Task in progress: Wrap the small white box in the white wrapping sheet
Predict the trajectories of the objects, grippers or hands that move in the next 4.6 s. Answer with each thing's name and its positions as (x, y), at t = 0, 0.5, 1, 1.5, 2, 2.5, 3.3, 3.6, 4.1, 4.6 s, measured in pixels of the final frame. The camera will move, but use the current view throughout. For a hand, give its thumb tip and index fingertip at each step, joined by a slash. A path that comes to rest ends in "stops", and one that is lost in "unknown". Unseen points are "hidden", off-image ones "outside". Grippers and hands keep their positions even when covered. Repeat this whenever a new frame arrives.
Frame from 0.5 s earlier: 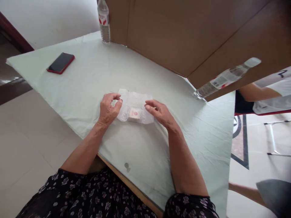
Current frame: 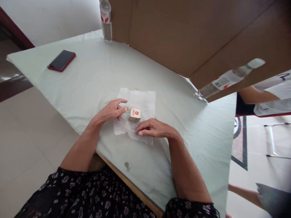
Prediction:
small white box with red logo: (135, 114) (136, 114) (170, 114) (170, 114) (164, 111) (157, 108) (133, 114) stops
white translucent wrapping sheet: (135, 115) (134, 116) (134, 116) (134, 116) (134, 116) (134, 116) (134, 116) (134, 116) (135, 107) (135, 106)
left hand: (128, 109)/(129, 104) (128, 126)/(133, 103) (128, 126)/(133, 104) (129, 124)/(131, 103) (126, 129)/(127, 108) (126, 129)/(126, 106) (123, 134)/(126, 112) (116, 136)/(124, 127) (122, 115)/(125, 113) (132, 111)/(129, 113)
right hand: (139, 135)/(137, 136) (137, 118)/(135, 107) (170, 112)/(172, 102) (138, 135)/(133, 115) (153, 121)/(151, 105) (153, 112)/(156, 104) (135, 120)/(133, 106) (136, 120)/(134, 108) (139, 122)/(139, 119) (140, 113)/(141, 115)

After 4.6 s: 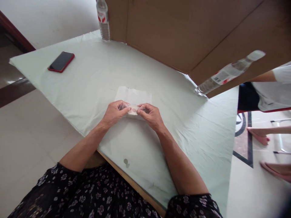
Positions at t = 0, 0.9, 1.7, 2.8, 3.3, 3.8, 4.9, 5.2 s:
white translucent wrapping sheet: (134, 103) (134, 103) (133, 104) (135, 104) (139, 104) (140, 106) (137, 104) (134, 103)
left hand: (130, 108)/(127, 110) (129, 109)/(126, 111) (118, 110)/(114, 107) (124, 108)/(121, 109) (129, 113)/(132, 112) (132, 113)/(134, 112) (132, 114)/(135, 114) (131, 115)/(135, 103)
right hand: (138, 110)/(139, 112) (134, 114)/(131, 114) (130, 115)/(127, 112) (129, 116)/(127, 111) (136, 117)/(133, 115) (145, 113)/(152, 107) (137, 105)/(144, 98) (135, 113)/(138, 100)

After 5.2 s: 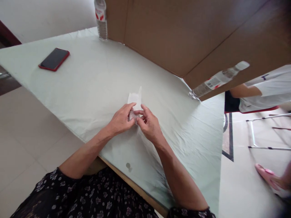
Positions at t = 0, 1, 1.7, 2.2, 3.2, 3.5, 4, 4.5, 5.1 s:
white translucent wrapping sheet: (135, 105) (135, 106) (136, 105) (136, 109) (136, 119) (133, 121) (132, 120) (133, 121) (133, 116)
left hand: (133, 118)/(137, 105) (133, 115)/(138, 113) (133, 115)/(138, 113) (133, 115)/(136, 112) (130, 116)/(131, 112) (128, 117)/(134, 112) (123, 122)/(129, 116) (126, 122)/(131, 116) (131, 114)/(128, 115)
right hand: (137, 116)/(139, 103) (144, 108)/(142, 99) (134, 101)/(137, 104) (134, 100)/(136, 102) (137, 121)/(131, 117) (133, 125)/(130, 118) (134, 125)/(129, 117) (136, 123)/(130, 117) (131, 123)/(133, 112)

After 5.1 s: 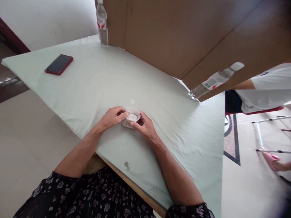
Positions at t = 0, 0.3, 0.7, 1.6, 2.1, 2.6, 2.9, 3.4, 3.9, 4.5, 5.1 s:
white translucent wrapping sheet: (131, 116) (131, 115) (131, 115) (130, 116) (130, 117) (127, 119) (128, 118) (129, 118) (131, 115) (130, 115) (137, 112)
left hand: (129, 114)/(127, 115) (129, 119)/(129, 105) (129, 120)/(131, 104) (130, 116)/(129, 103) (130, 114)/(129, 103) (128, 110)/(129, 106) (123, 105)/(126, 102) (122, 113)/(124, 101) (126, 120)/(129, 101) (129, 116)/(127, 101) (133, 122)/(132, 101)
right hand: (130, 123)/(132, 113) (130, 122)/(136, 109) (129, 124)/(132, 113) (135, 115)/(137, 105) (132, 105)/(133, 99) (132, 119)/(127, 116) (149, 112)/(150, 106) (143, 114)/(146, 107) (130, 120)/(135, 104) (134, 114)/(134, 110) (144, 100)/(142, 102)

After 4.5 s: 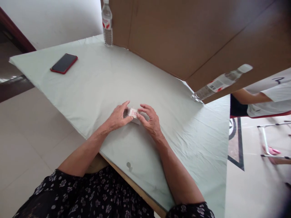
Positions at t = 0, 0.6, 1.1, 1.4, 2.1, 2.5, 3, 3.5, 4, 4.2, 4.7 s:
small white box with red logo: (133, 114) (139, 117) (132, 124) (130, 125) (136, 119) (138, 116) (139, 114) (139, 114) (138, 115) (149, 113) hidden
white translucent wrapping sheet: (133, 115) (140, 113) (140, 118) (137, 118) (141, 111) (141, 107) (143, 109) (141, 112) (139, 115) stops
left hand: (132, 117)/(130, 101) (136, 123)/(135, 102) (139, 117)/(138, 116) (135, 110)/(136, 110) (133, 110)/(129, 102) (121, 107)/(121, 108) (137, 117)/(139, 105) (128, 107)/(128, 112) (129, 124)/(131, 112) (131, 127)/(131, 112) (132, 125)/(131, 111)
right hand: (137, 114)/(137, 111) (148, 101)/(146, 103) (154, 97)/(152, 99) (149, 98)/(150, 101) (150, 107)/(148, 106) (156, 104)/(154, 103) (146, 109)/(147, 102) (140, 137)/(135, 135) (139, 120)/(138, 108) (148, 117)/(149, 107) (157, 121)/(162, 108)

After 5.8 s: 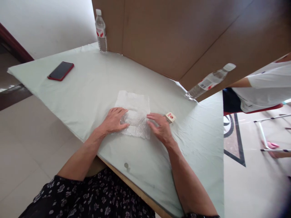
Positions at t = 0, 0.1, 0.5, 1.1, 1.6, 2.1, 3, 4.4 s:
small white box with red logo: (170, 117) (170, 117) (170, 117) (134, 112) (132, 113) (132, 113) (132, 112) (132, 118)
white translucent wrapping sheet: (133, 114) (133, 114) (133, 114) (133, 114) (133, 114) (133, 114) (134, 108) (137, 106)
left hand: (127, 123)/(129, 112) (127, 123)/(129, 110) (125, 120)/(126, 108) (125, 119)/(126, 107) (124, 119)/(126, 107) (124, 119)/(126, 107) (125, 117)/(126, 118) (132, 115)/(128, 116)
right hand: (149, 121)/(147, 116) (161, 115)/(160, 110) (164, 119)/(168, 112) (132, 117)/(131, 105) (132, 118)/(132, 108) (132, 118)/(131, 107) (139, 121)/(137, 122) (135, 116)/(133, 118)

